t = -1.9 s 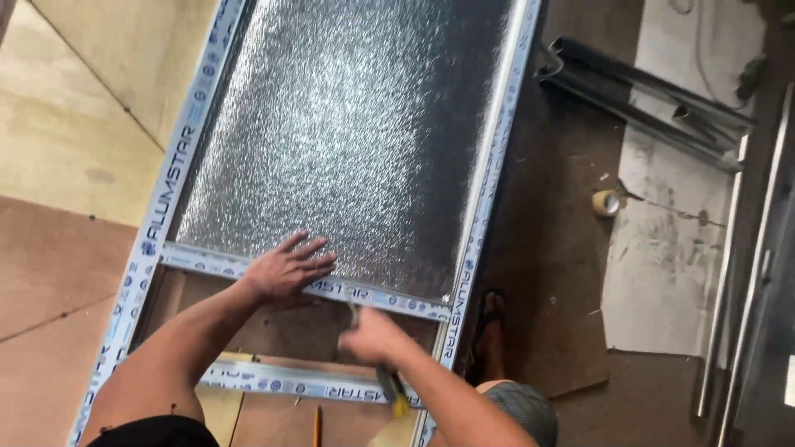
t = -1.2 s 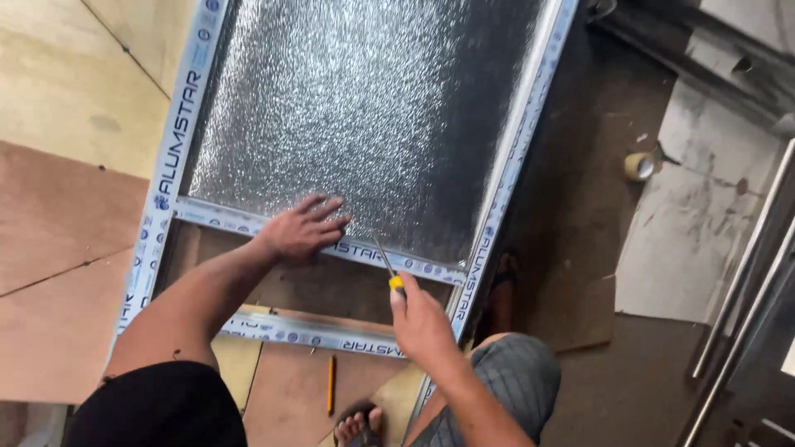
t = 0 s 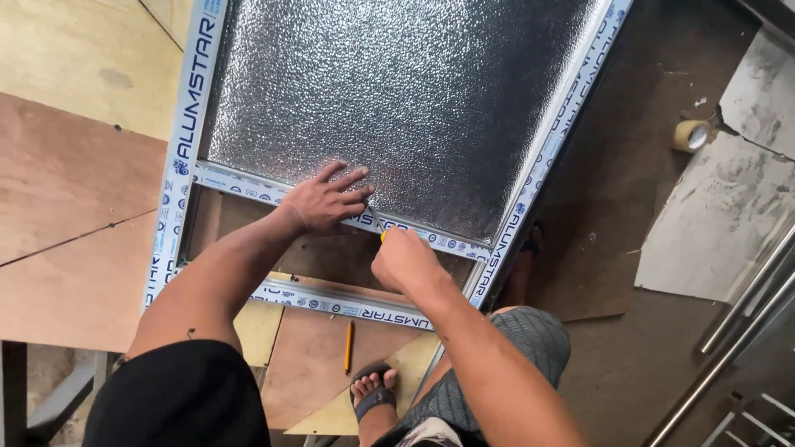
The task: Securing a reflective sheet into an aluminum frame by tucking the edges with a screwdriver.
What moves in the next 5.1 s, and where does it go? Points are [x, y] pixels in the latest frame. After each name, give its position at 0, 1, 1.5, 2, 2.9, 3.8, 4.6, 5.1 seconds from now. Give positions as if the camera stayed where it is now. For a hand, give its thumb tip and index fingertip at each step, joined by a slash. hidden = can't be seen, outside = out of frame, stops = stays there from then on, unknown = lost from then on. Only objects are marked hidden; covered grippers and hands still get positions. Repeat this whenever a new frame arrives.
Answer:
screwdriver with yellow and gray handle: [385, 236] [383, 238] [392, 235] [394, 233] [540, 208] [534, 208] [524, 224] [487, 229]
left hand: [359, 233]/[358, 206] [359, 235]/[355, 208] [359, 234]/[355, 205] [358, 231]/[356, 207] [366, 239]/[373, 197] [465, 273]/[484, 222] [467, 266]/[487, 228] [467, 267]/[481, 230]
right hand: [390, 257]/[394, 247] [386, 251]/[388, 243] [397, 253]/[400, 252] [400, 250]/[402, 249] [500, 225]/[542, 213] [498, 233]/[539, 210] [507, 238]/[516, 239] [498, 246]/[497, 226]

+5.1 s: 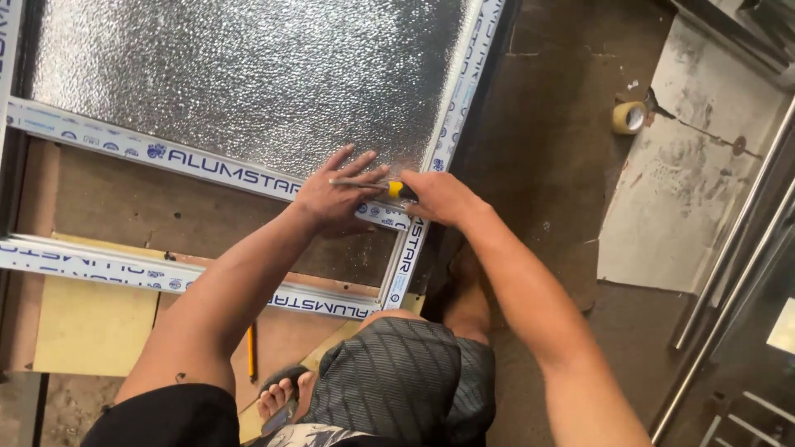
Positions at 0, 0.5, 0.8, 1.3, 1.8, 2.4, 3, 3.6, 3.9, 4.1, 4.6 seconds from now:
screwdriver with yellow and gray handle: [395, 189] [403, 204] [436, 190] [469, 177] [462, 173] [470, 176] [455, 173] stops
left hand: [372, 232]/[386, 189] [370, 230]/[390, 189] [379, 229]/[395, 187] [383, 230]/[397, 193] [391, 228]/[397, 193] [396, 240]/[398, 210] [389, 234]/[396, 193] [394, 236]/[405, 197] [394, 235]/[403, 192] [397, 235]/[403, 195] [395, 236]/[398, 201]
right hand: [409, 208]/[405, 184] [414, 214]/[412, 198] [420, 201]/[435, 191] [445, 188]/[447, 188] [429, 188]/[440, 191] [439, 190]/[442, 193] [441, 196]/[438, 180] [441, 202]/[428, 176] [444, 200]/[430, 180] [439, 188]/[431, 181] [432, 190]/[438, 210]

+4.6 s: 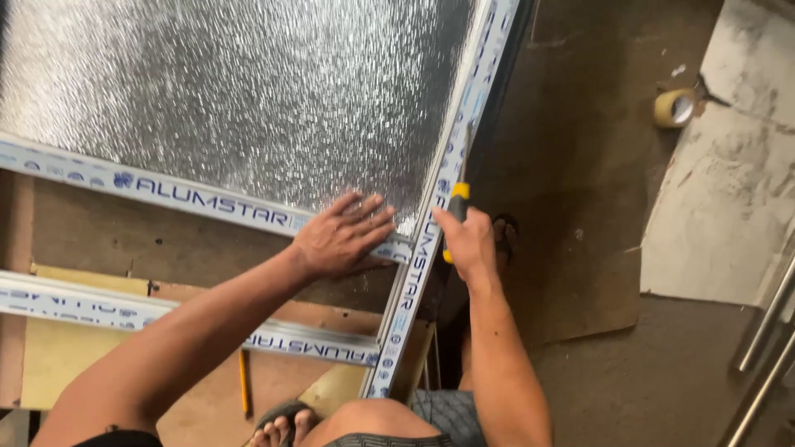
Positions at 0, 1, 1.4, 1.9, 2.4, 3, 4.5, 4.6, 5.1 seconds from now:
screwdriver with yellow and gray handle: [461, 191] [409, 257] [433, 244] [428, 273] [424, 263] [412, 257] [419, 268] [419, 267] [441, 269]
left hand: [392, 265]/[396, 225] [387, 268]/[398, 208] [389, 268]/[395, 218] [382, 269]/[394, 226] [381, 262]/[393, 221] [383, 258]/[377, 232] stops
right hand: [435, 211]/[443, 233] [406, 265]/[404, 236] [415, 256]/[420, 238] [431, 299]/[439, 280] [428, 280]/[435, 273] [410, 277]/[430, 287] [417, 286]/[437, 298] [419, 286]/[432, 297] [443, 285]/[458, 293]

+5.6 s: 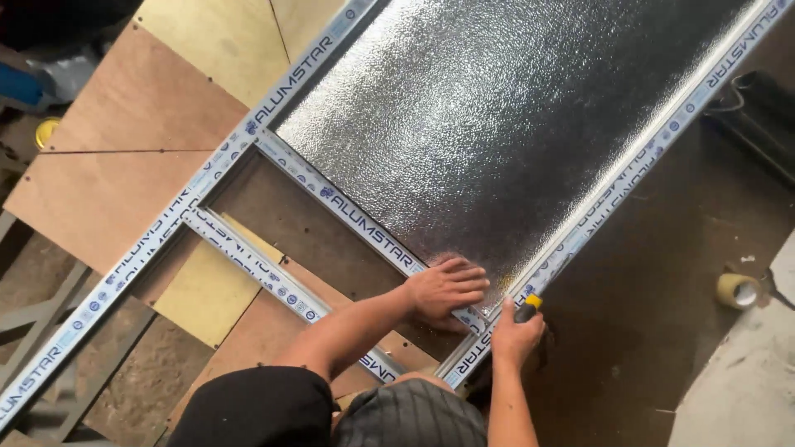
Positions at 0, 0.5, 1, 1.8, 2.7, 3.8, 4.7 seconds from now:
screwdriver with yellow and gray handle: [533, 302] [532, 298] [533, 298] [520, 275] [389, 234] [388, 228] [390, 226]
left hand: [468, 335]/[485, 298] [405, 214]/[423, 177] [386, 249]/[416, 196] [371, 243]/[393, 214] [367, 240]/[379, 216] [371, 238]/[381, 216] [376, 228]/[381, 208]
right hand: [511, 298]/[524, 313] [509, 296]/[521, 311] [512, 295]/[522, 309] [507, 294]/[530, 296] [383, 242]/[401, 242] [385, 235]/[398, 236] [387, 233]/[392, 237]

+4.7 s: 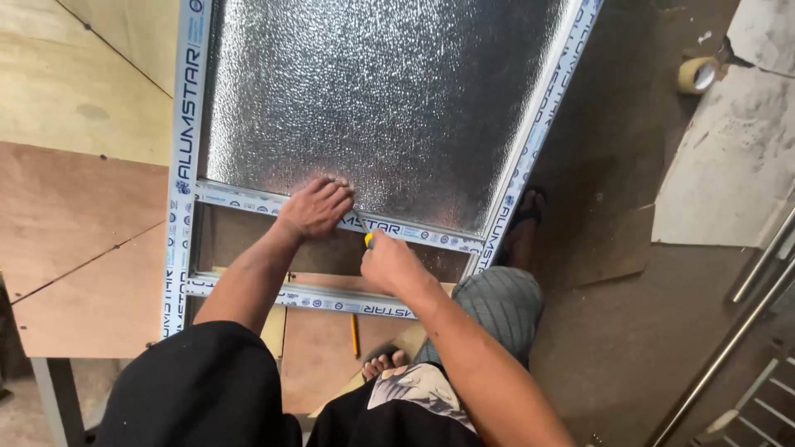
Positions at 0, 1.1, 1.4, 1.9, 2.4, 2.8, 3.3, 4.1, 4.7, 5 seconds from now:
screwdriver with yellow and gray handle: [369, 237] [375, 247] [377, 242] [379, 241] [379, 238] [378, 245] [374, 235] [375, 234] [404, 253] [622, 330]
left hand: [355, 224]/[348, 202] [351, 229]/[357, 207] [348, 219]/[358, 203] [356, 229]/[359, 206] [356, 237]/[358, 206] [356, 232]/[355, 206] [352, 235]/[356, 206] [352, 233]/[356, 207] [349, 226]/[359, 210] [339, 221]/[360, 202]
right hand: [371, 252]/[375, 240] [376, 264]/[388, 242] [378, 261]/[390, 238] [385, 261]/[392, 238] [381, 262]/[388, 250] [379, 258]/[388, 245] [376, 260]/[383, 251] [380, 253]/[385, 243] [403, 271]/[407, 255] [606, 345]/[606, 341]

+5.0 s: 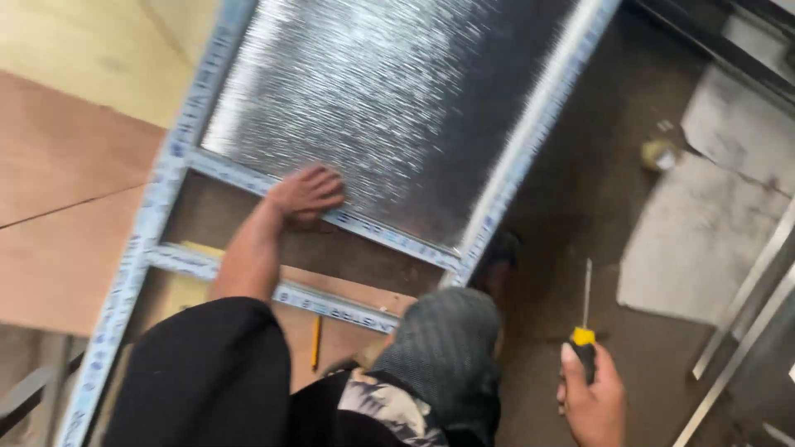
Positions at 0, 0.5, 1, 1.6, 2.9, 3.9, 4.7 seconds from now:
screwdriver with yellow and gray handle: [584, 337] [586, 374] [626, 254] [543, 233] [502, 223] [481, 213] [486, 242]
left hand: [320, 214]/[344, 197] [398, 256]/[400, 208] [459, 277]/[445, 236] [463, 267]/[447, 242] [446, 248]/[433, 228] [461, 276]/[432, 238] [463, 269]/[448, 232]
right hand: [568, 350]/[568, 350] [576, 385]/[573, 390] [631, 267]/[620, 261] [557, 249]/[545, 235] [477, 238]/[487, 241] [469, 232]/[481, 231] [499, 251]/[500, 240]

